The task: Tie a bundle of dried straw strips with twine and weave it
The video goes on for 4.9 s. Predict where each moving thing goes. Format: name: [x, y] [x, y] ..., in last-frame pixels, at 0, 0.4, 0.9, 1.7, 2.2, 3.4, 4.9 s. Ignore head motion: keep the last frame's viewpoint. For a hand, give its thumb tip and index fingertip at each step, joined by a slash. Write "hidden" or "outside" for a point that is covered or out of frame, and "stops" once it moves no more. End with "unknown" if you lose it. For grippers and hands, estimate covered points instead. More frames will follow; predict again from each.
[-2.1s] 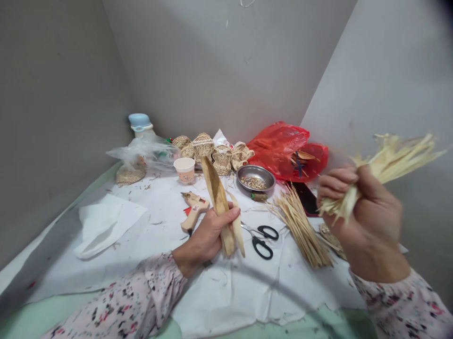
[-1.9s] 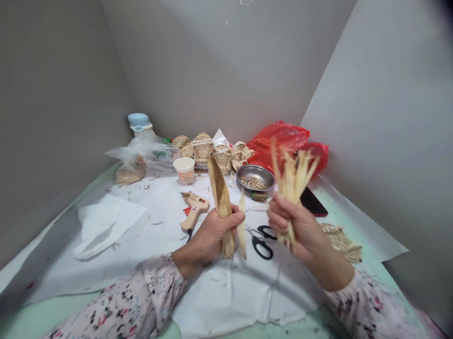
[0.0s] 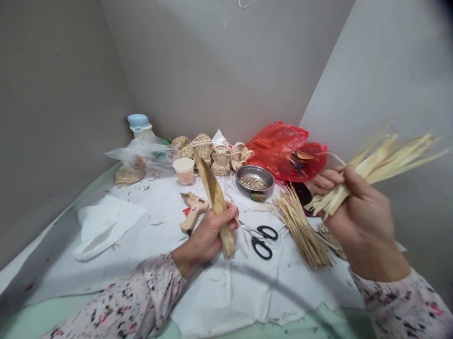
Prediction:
wide dried corn husk: [218, 202] [220, 203] [232, 207] [241, 204] [241, 204] [236, 202] [233, 203]
bundle of thin husk strips: [362, 175] [269, 204] [272, 203] [264, 198] [262, 200] [279, 193] [259, 198]
left hand: [238, 207]/[234, 211] [243, 212]/[237, 213] [241, 224]/[245, 208] [247, 217]/[250, 204] [247, 211]/[250, 208] [242, 203]/[240, 210] [243, 207]/[244, 207]
right hand: [346, 166]/[349, 171] [258, 205]/[261, 221] [258, 205]/[254, 215] [249, 205]/[250, 212] [248, 207]/[256, 224] [265, 206]/[261, 217] [245, 208]/[248, 215]

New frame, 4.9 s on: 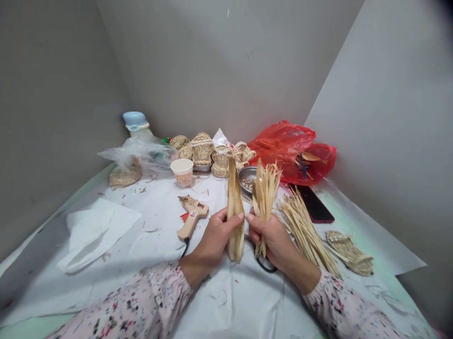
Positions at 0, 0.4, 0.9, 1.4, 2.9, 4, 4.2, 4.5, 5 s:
bundle of thin husk strips: [263, 205] [260, 207] [260, 207] [281, 199] [259, 211] [259, 210] [263, 208] [276, 205] [371, 183]
left hand: [245, 215]/[247, 214] [248, 214]/[251, 216] [250, 215]/[258, 228] [245, 212]/[246, 213] [247, 212]/[255, 221] [249, 215]/[253, 214] [247, 214]/[253, 212] [245, 211]/[251, 214] [242, 212]/[241, 211]
right hand: [248, 216]/[251, 223] [243, 219]/[247, 227] [248, 219]/[253, 234] [269, 204]/[261, 212] [245, 218]/[250, 231] [247, 217]/[245, 222] [249, 214]/[248, 222] [263, 206]/[259, 218] [365, 183]/[368, 195]

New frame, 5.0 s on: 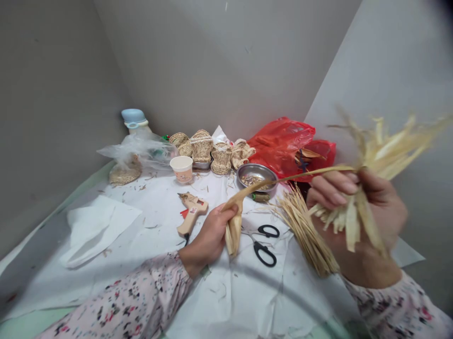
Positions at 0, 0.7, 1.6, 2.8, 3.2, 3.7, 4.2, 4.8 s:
bundle of thin husk strips: [368, 176] [260, 206] [274, 198] [258, 207] [258, 207] [259, 207] [270, 201] [387, 173]
left hand: [241, 208]/[240, 207] [245, 209]/[249, 211] [240, 204]/[242, 212] [248, 216]/[249, 210] [245, 211]/[251, 212] [245, 209]/[252, 213] [245, 208]/[246, 211] [239, 208]/[237, 211]
right hand: [362, 176]/[365, 188] [243, 212]/[250, 223] [261, 204]/[262, 211] [245, 211]/[245, 220] [245, 209]/[252, 227] [245, 210]/[247, 225] [254, 207]/[255, 214] [389, 165]/[390, 176]

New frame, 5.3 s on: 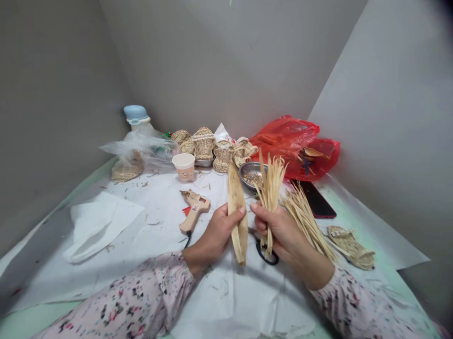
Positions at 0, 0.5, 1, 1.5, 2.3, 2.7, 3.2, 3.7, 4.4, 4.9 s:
wide dried corn husk: [237, 209] [240, 208] [242, 209] [239, 199] [239, 208] [240, 208] [241, 207] [240, 208] [236, 208] [241, 213]
bundle of thin husk strips: [270, 202] [263, 206] [261, 206] [279, 195] [283, 197] [259, 209] [260, 208] [276, 198] [384, 172] [261, 208]
left hand: [249, 210]/[250, 207] [248, 208]/[253, 207] [251, 210]/[256, 212] [248, 205]/[250, 205] [247, 210]/[248, 211] [248, 207]/[250, 208] [250, 207]/[256, 215] [247, 206]/[251, 207] [248, 206]/[245, 211] [252, 213]/[257, 213]
right hand: [253, 203]/[258, 210] [248, 207]/[253, 222] [248, 209]/[256, 227] [268, 196]/[266, 205] [267, 193]/[273, 202] [243, 212]/[249, 226] [244, 210]/[251, 225] [262, 205]/[261, 212] [363, 167]/[364, 177] [246, 210]/[249, 223]

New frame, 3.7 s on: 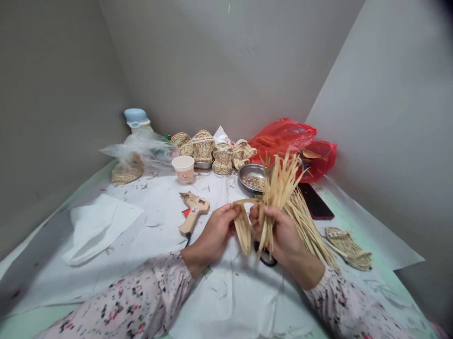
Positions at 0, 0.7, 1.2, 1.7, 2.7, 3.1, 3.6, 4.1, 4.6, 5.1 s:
bundle of thin husk strips: [274, 200] [376, 174] [259, 209] [262, 208] [348, 182] [302, 184] [260, 207] [259, 208] [269, 200] [383, 176]
left hand: [246, 207]/[250, 208] [247, 208]/[244, 213] [251, 215]/[256, 214] [249, 213]/[258, 214] [245, 209]/[242, 213] [247, 210]/[247, 209] [246, 216]/[253, 214] [249, 216]/[256, 216] [250, 215]/[254, 213] [249, 216]/[248, 215]
right hand: [261, 207]/[260, 213] [357, 170]/[359, 179] [245, 212]/[248, 224] [249, 210]/[254, 227] [342, 178]/[344, 185] [290, 185]/[292, 192] [245, 212]/[251, 225] [246, 212]/[250, 227] [257, 203]/[255, 214] [374, 166]/[377, 173]

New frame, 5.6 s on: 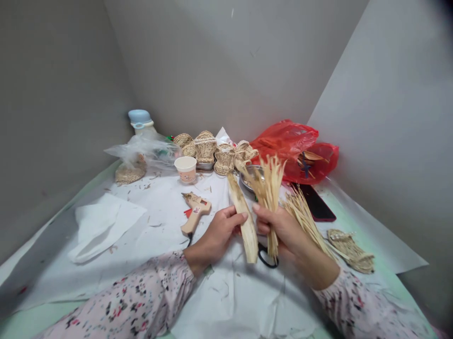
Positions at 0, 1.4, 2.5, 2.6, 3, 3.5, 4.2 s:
bundle of thin husk strips: [270, 204] [358, 177] [262, 207] [262, 207] [263, 206] [278, 197] [352, 176]
right hand: [257, 203]/[263, 213] [345, 168]/[346, 175] [246, 213]/[252, 224] [246, 213]/[252, 225] [248, 212]/[251, 221] [267, 197]/[265, 208] [334, 173]/[334, 184]

